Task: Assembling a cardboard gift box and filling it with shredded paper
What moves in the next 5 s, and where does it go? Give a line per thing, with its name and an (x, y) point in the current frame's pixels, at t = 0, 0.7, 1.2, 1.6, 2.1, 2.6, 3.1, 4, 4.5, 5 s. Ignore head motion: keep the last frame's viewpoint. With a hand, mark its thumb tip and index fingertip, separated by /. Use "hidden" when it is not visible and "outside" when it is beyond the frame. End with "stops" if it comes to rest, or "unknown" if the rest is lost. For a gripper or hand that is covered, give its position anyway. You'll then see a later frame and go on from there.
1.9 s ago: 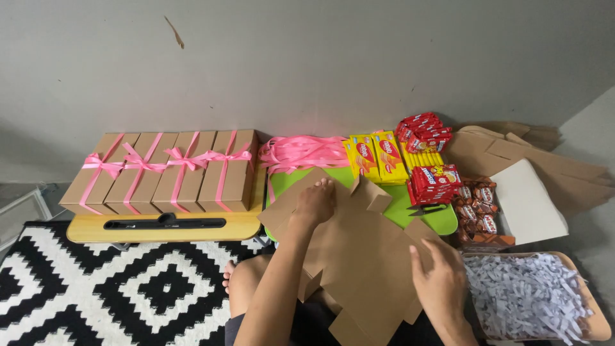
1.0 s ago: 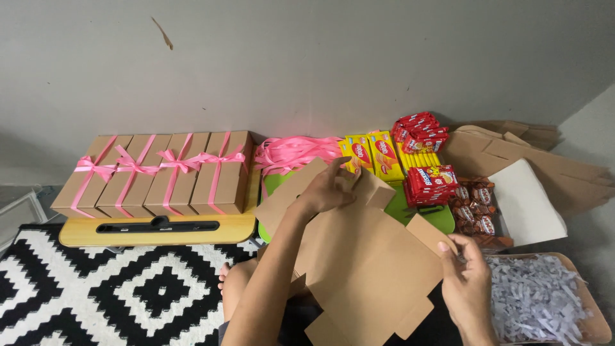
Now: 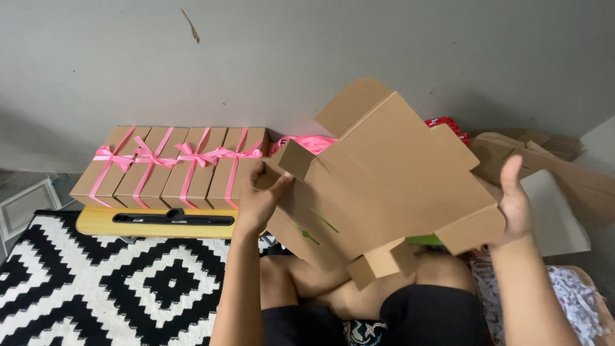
brown cardboard gift box blank: (373, 183) (341, 200) (339, 204) (338, 208) (337, 208) (335, 191) stops
left hand: (290, 176)/(275, 167) (282, 207)/(274, 204) (302, 223)/(280, 198) (311, 237)/(302, 238) (278, 272)/(297, 234) (303, 231)/(287, 216) (296, 227)/(298, 220) (322, 226)/(316, 213) (324, 232)/(313, 211) (339, 235)/(316, 210)
right hand: (521, 163)/(460, 175) (403, 215)/(403, 197) (397, 213)/(408, 198) (373, 263)/(380, 224) (398, 263)/(378, 240) (377, 226)/(391, 218) (365, 223)/(369, 213) (335, 229)/(357, 211) (332, 247)/(342, 211) (359, 244)/(359, 215)

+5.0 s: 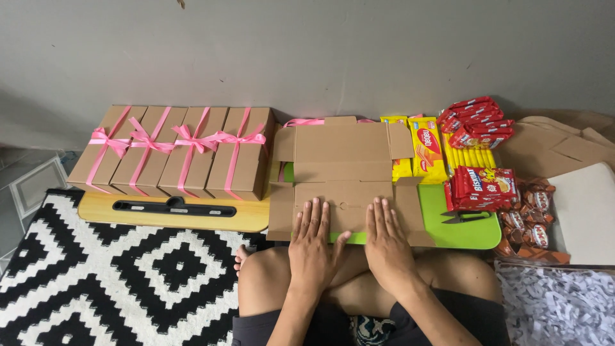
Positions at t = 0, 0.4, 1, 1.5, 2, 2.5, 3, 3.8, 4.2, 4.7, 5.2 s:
left hand: (349, 232)/(323, 203) (323, 235)/(326, 199) (316, 234)/(327, 199) (315, 235)/(325, 203) (324, 236)/(322, 208) (315, 233)/(325, 204) (318, 239)/(323, 204) (317, 237)/(323, 203) (319, 237)/(324, 203) (319, 238)/(326, 204) (337, 243)/(329, 193)
right hand: (371, 238)/(373, 206) (381, 232)/(371, 201) (382, 231)/(370, 201) (379, 231)/(371, 200) (360, 236)/(349, 206) (366, 235)/(358, 198) (368, 228)/(356, 197) (369, 233)/(352, 196) (375, 224)/(368, 197) (378, 227)/(372, 198) (350, 253)/(359, 197)

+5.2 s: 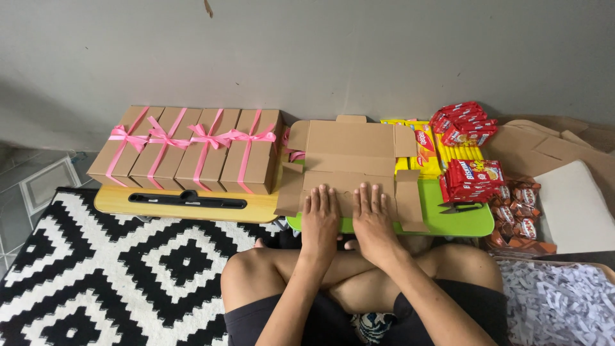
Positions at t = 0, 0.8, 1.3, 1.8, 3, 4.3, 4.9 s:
left hand: (338, 238)/(331, 190) (335, 207)/(329, 187) (339, 206)/(331, 190) (339, 208)/(332, 190) (329, 217)/(333, 195) (313, 200)/(326, 193) (319, 195)/(327, 195)
right hand: (351, 247)/(358, 194) (351, 217)/(354, 198) (347, 212)/(349, 193) (352, 219)/(349, 193) (363, 214)/(359, 188) (337, 237)/(340, 219) (360, 217)/(366, 208)

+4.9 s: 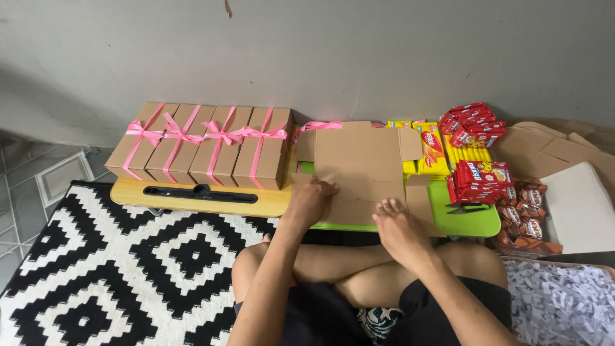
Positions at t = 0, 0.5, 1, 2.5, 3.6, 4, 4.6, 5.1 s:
brown cardboard gift box blank: (360, 176) (359, 177) (359, 176) (356, 178) (371, 184) stops
left hand: (330, 193)/(339, 194) (325, 197)/(337, 199) (328, 202)/(337, 201) (371, 253)/(368, 255) (330, 221)/(340, 228) (332, 224)/(333, 225) stops
right hand: (372, 216)/(377, 207) (351, 208)/(349, 200) (382, 204)/(386, 200) (377, 222)/(383, 196) (361, 227)/(356, 210) (334, 217)/(326, 202) (387, 206)/(390, 201) (347, 208)/(347, 202)

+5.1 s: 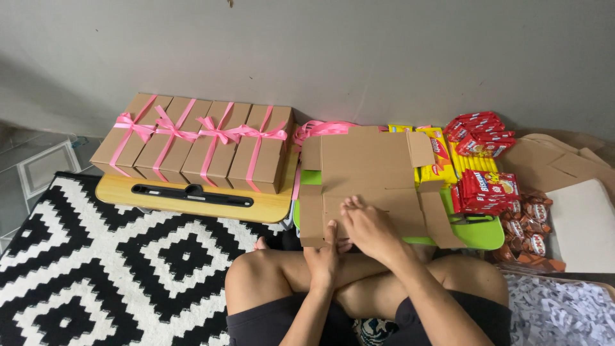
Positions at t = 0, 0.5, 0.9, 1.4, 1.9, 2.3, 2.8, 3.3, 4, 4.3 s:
brown cardboard gift box blank: (370, 185) (368, 186) (368, 185) (366, 182) (368, 184) (367, 184) (369, 184) (362, 181) stops
left hand: (331, 224)/(330, 223) (332, 224)/(333, 224) (332, 224)/(335, 225) (331, 224)/(326, 219) (332, 223)/(334, 224) (332, 223)/(333, 224) (331, 223)/(338, 227) (351, 233)/(349, 236) (349, 240)/(347, 236) (350, 238)/(347, 237)
right hand: (345, 211)/(346, 204) (400, 219)/(393, 221) (414, 226)/(404, 217) (338, 224)/(340, 214) (383, 222)/(360, 203) (383, 214)/(385, 200) (377, 248)/(373, 188) (372, 237)/(369, 218) (338, 233)/(341, 223) (319, 231)/(325, 229)

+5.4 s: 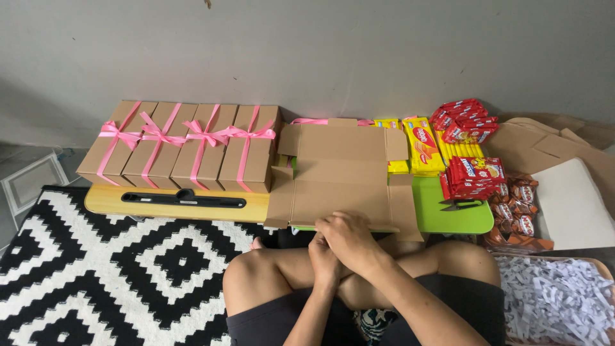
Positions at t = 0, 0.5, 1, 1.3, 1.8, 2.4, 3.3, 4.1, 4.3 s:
brown cardboard gift box blank: (341, 177) (339, 178) (343, 184) (343, 191) (347, 192) (345, 191) (350, 187) (349, 175) (349, 174)
left hand: (343, 236)/(342, 235) (343, 248)/(327, 251) (315, 248)/(305, 221) (310, 267)/(316, 260) (314, 268)/(320, 261) (260, 241)/(259, 225) (300, 258)/(311, 218) (312, 213)/(306, 190) (315, 213)/(309, 195)
right hand: (322, 231)/(327, 235) (380, 242)/(384, 189) (404, 238)/(416, 206) (427, 244)/(420, 216) (420, 231)/(417, 224) (414, 222)/(414, 215) (400, 255)/(397, 211) (399, 216)/(406, 189) (397, 214)/(395, 196)

